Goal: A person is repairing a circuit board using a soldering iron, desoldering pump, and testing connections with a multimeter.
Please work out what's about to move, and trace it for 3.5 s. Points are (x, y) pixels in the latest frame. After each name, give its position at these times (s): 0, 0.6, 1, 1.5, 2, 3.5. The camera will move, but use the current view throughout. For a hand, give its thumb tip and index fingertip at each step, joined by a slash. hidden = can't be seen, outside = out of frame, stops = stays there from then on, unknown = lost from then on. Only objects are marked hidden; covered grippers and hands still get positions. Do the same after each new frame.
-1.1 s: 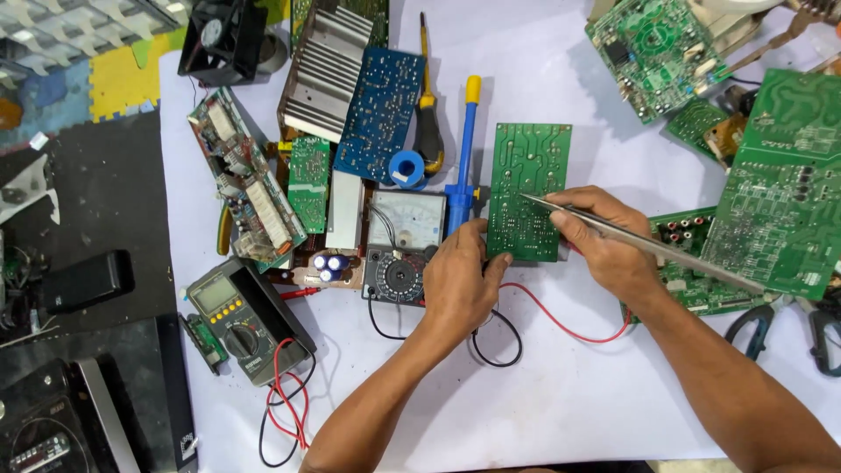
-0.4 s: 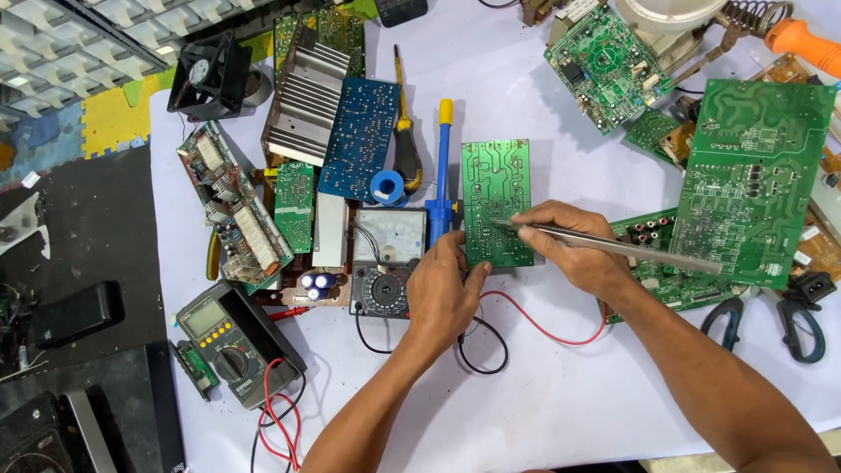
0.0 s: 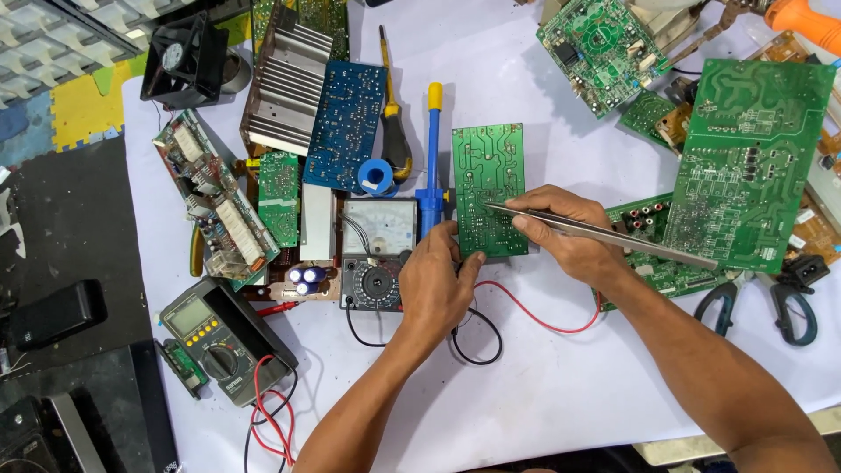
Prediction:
right hand: (519, 212)/(512, 201) (519, 211)/(514, 201) (520, 216)/(513, 210) (513, 226)/(507, 217) stops

